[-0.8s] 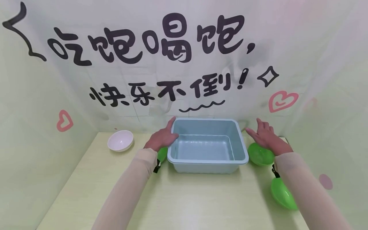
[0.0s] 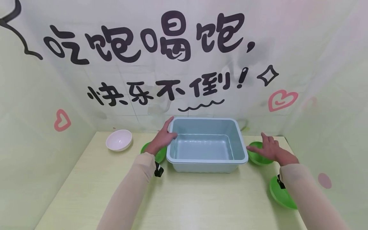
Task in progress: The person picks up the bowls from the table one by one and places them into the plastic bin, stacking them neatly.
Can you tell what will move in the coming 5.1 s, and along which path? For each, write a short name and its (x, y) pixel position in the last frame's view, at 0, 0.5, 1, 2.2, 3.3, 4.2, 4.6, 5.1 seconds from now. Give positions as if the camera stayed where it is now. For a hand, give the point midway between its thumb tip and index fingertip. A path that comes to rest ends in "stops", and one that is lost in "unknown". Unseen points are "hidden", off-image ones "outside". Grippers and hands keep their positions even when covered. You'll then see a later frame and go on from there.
green plastic bowl: (260, 153) (260, 153) (259, 152) (258, 151) (262, 145) (264, 135) (264, 130) (260, 124)
right hand: (250, 141) (253, 149) (257, 154) (256, 154) (257, 146) (260, 136) (259, 132) (254, 126)

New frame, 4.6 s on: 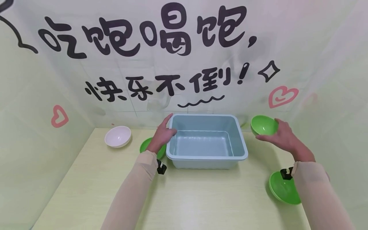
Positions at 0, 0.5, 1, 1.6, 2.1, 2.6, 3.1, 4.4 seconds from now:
green plastic bowl: (265, 127) (260, 121) (253, 119) (241, 119) (233, 122) (227, 123) (221, 127) (212, 134)
right hand: (259, 128) (254, 123) (247, 121) (238, 119) (229, 123) (225, 124) (219, 128) (210, 134)

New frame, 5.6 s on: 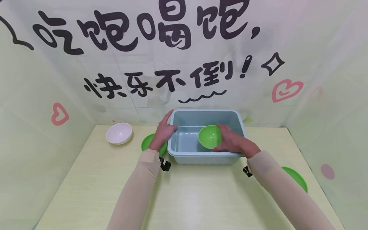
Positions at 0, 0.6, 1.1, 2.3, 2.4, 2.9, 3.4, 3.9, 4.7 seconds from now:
green plastic bowl: (210, 137) (210, 142) (210, 143) (212, 144) stops
right hand: (210, 137) (209, 141) (210, 142) (213, 143) (213, 143) (212, 142) (208, 137) (205, 130) (221, 123)

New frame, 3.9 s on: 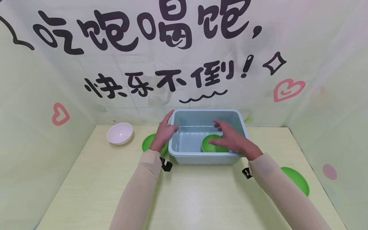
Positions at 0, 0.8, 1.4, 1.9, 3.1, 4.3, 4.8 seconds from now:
right hand: (206, 130) (222, 123) (246, 127) (269, 136) (288, 161) (283, 177) (283, 177)

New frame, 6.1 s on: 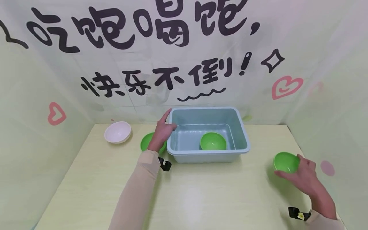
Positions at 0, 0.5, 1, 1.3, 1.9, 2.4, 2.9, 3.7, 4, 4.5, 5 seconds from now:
green plastic bowl: (287, 164) (282, 153) (281, 141) (275, 134) (261, 123) (249, 120) (239, 124) (227, 124) (222, 127) (216, 130) (212, 133)
right hand: (283, 161) (278, 151) (278, 137) (270, 131) (258, 120) (244, 119) (236, 122) (223, 123) (219, 125) (212, 128) (207, 131)

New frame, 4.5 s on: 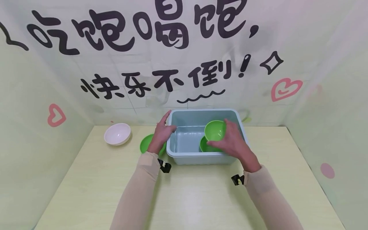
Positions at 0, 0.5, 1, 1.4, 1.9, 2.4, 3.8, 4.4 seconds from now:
green plastic bowl: (216, 132) (212, 135) (211, 137) (211, 138) (210, 140) (211, 141) (212, 142) (213, 143)
right hand: (212, 130) (207, 133) (205, 135) (205, 136) (205, 137) (206, 139) (205, 135) (214, 123)

